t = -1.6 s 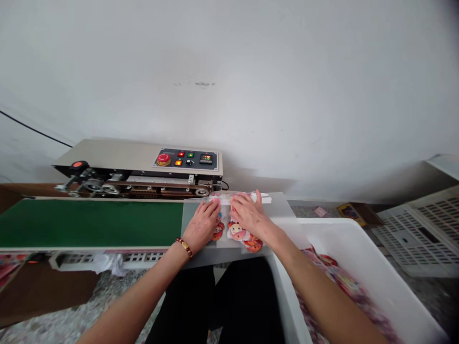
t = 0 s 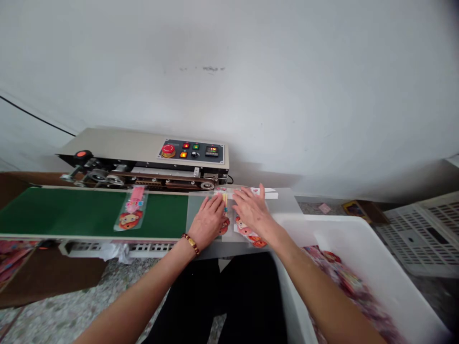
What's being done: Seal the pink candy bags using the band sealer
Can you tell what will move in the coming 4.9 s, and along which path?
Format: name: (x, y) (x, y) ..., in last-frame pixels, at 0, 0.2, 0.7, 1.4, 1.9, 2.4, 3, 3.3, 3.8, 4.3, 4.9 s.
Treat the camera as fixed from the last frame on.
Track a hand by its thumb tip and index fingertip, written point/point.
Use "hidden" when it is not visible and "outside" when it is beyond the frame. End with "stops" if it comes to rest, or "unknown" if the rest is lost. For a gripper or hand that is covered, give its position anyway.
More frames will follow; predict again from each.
pink candy bag: (222, 215) (217, 212) (218, 214) (152, 209) (152, 209) (152, 209) hidden hidden hidden hidden hidden
pink candy bag: hidden hidden hidden (219, 214) (221, 212) (221, 212) (222, 212) (222, 210) (187, 211) (115, 210) (115, 210)
pink candy bag: hidden hidden hidden hidden hidden hidden hidden hidden (231, 214) (222, 212) (183, 209)
pink candy bag: hidden hidden hidden hidden hidden hidden hidden hidden hidden (241, 218) (222, 216)
left hand: (222, 215)/(226, 202) (218, 215)/(221, 201) (218, 217)/(222, 201) (195, 210)/(200, 202) (221, 219)/(225, 202) (221, 219)/(226, 202) (220, 222)/(226, 205) (220, 219)/(224, 202) (189, 212)/(194, 201) (224, 218)/(229, 203) (190, 210)/(194, 199)
right hand: (235, 203)/(230, 201) (241, 204)/(236, 203) (224, 193)/(218, 194) (224, 202)/(217, 199) (225, 190)/(221, 192) (229, 191)/(223, 196) (230, 192)/(222, 196) (245, 191)/(235, 189) (235, 206)/(228, 204) (247, 206)/(238, 201) (221, 209)/(216, 202)

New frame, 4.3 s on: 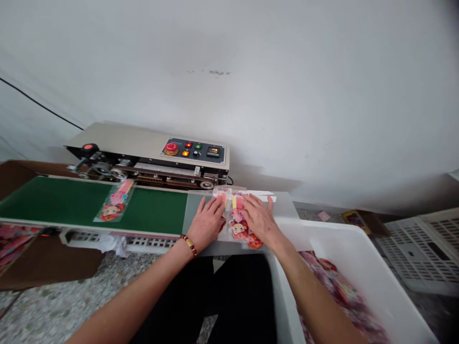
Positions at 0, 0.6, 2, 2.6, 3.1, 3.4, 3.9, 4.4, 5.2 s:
pink candy bag: (219, 211) (182, 206) hidden hidden hidden hidden hidden hidden hidden
pink candy bag: (237, 218) (219, 215) (104, 199) hidden hidden hidden hidden hidden hidden
pink candy bag: hidden hidden (197, 208) (118, 201) (118, 201) hidden hidden hidden hidden
pink candy bag: hidden hidden hidden (227, 213) (226, 215) (225, 215) (218, 220) (217, 214) (173, 204)
pink candy bag: hidden hidden hidden (251, 225) (251, 230) (251, 230) (251, 230) (251, 230) (233, 217)
left hand: (221, 217)/(227, 203) (188, 207)/(193, 197) (199, 212)/(202, 196) (228, 220)/(231, 205) (225, 224)/(231, 204) (225, 225)/(227, 199) (226, 203)/(221, 203) (213, 207)/(217, 198) (187, 208)/(193, 198)
right hand: (244, 207)/(236, 202) (218, 208)/(214, 202) (241, 213)/(236, 205) (252, 215)/(245, 205) (235, 190)/(230, 192) (234, 191)/(230, 194) (233, 199)/(231, 199) (230, 190)/(223, 188) (232, 209)/(229, 200)

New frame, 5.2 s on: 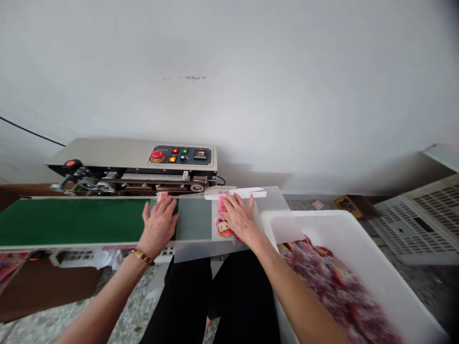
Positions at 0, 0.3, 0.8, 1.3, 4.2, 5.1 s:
pink candy bag: (164, 212) (115, 215) (115, 215) hidden hidden hidden
pink candy bag: (224, 217) (219, 214) (216, 215) (176, 214) hidden hidden
pink candy bag: hidden (237, 223) (237, 224) (227, 218) hidden hidden
bunch of pink candy bags: hidden hidden hidden hidden (311, 250) (252, 231)
left hand: (178, 214)/(183, 203) (217, 216)/(221, 205) (213, 216)/(216, 204) (176, 214)/(180, 205) (208, 262)/(220, 245) (254, 230)/(245, 215)
right hand: (224, 209)/(220, 201) (228, 205)/(221, 198) (225, 206)/(217, 202) (229, 214)/(224, 204) (312, 256)/(305, 245) (262, 215)/(256, 212)

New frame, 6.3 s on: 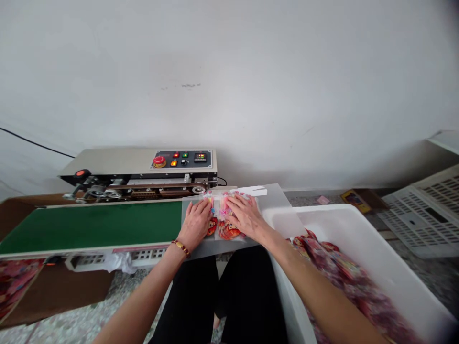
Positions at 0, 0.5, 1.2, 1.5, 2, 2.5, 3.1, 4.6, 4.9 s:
bunch of pink candy bags: (229, 218) (233, 216) (232, 216) (236, 216) (237, 216) (239, 215) (241, 217) stops
pink candy bag: (209, 216) (156, 217) (156, 217) (156, 217) hidden hidden hidden hidden hidden
pink candy bag: hidden hidden hidden hidden hidden hidden (208, 217) (205, 213) (178, 215)
left hand: (210, 214)/(214, 203) (202, 215)/(207, 205) (215, 215)/(217, 199) (218, 218)/(219, 204) (212, 218)/(215, 205) (208, 217)/(212, 205) (210, 215)/(215, 204) (209, 212)/(213, 202) (183, 211)/(187, 203)
right hand: (227, 214)/(222, 203) (234, 214)/(230, 204) (222, 210)/(217, 197) (231, 211)/(227, 206) (227, 209)/(222, 201) (218, 209)/(213, 202) (224, 211)/(215, 205) (228, 206)/(224, 205) (217, 211)/(213, 204)

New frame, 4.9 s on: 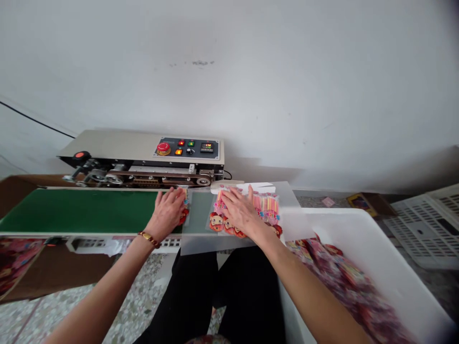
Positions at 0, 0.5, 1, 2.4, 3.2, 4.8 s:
bunch of pink candy bags: (250, 214) (254, 214) (251, 215) (259, 214) (263, 216) (265, 216)
pink candy bag: (181, 206) (112, 205) (112, 205) hidden hidden hidden
pink candy bag: (217, 211) (211, 208) (154, 207) hidden hidden hidden
pink candy bag: hidden hidden hidden (212, 211) (156, 206) hidden
pink candy bag: hidden hidden hidden (224, 217) (213, 212) (164, 207)
left hand: (187, 203)/(191, 195) (211, 208)/(214, 197) (193, 206)/(198, 198) (209, 208)/(215, 197) (189, 204)/(195, 195) (199, 207)/(204, 197)
right hand: (223, 206)/(219, 198) (232, 207)/(227, 201) (224, 202)/(218, 194) (231, 200)/(226, 196) (224, 193)/(223, 190) (227, 203)/(224, 197)

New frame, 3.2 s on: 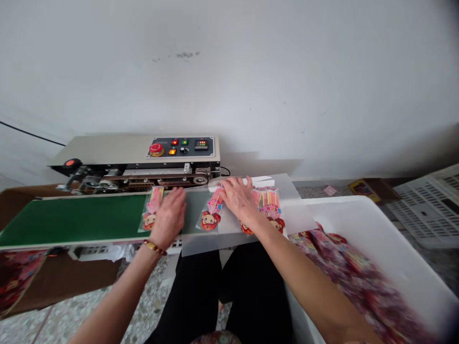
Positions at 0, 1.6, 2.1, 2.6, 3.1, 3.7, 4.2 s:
bunch of pink candy bags: (263, 210) (264, 210) (262, 210) (242, 207) (249, 209) (242, 206) (246, 210)
pink candy bag: (212, 210) (161, 209) (161, 209) (161, 209) hidden hidden hidden
pink candy bag: hidden (221, 208) (209, 205) (146, 210) (146, 210) hidden hidden
pink candy bag: hidden hidden hidden (226, 209) (219, 207) (187, 207) (119, 210)
pink candy bag: hidden hidden hidden hidden (237, 207) (225, 207) (209, 206)
left hand: (186, 204)/(192, 194) (196, 207)/(201, 195) (208, 211)/(211, 197) (198, 209)/(203, 199) (217, 209)/(216, 197) (190, 205)/(193, 194) (209, 206)/(214, 194)
right hand: (222, 190)/(221, 187) (225, 200)/(222, 194) (234, 193)/(229, 192) (227, 203)/(226, 196) (245, 203)/(241, 194) (223, 204)/(221, 196) (240, 204)/(236, 193)

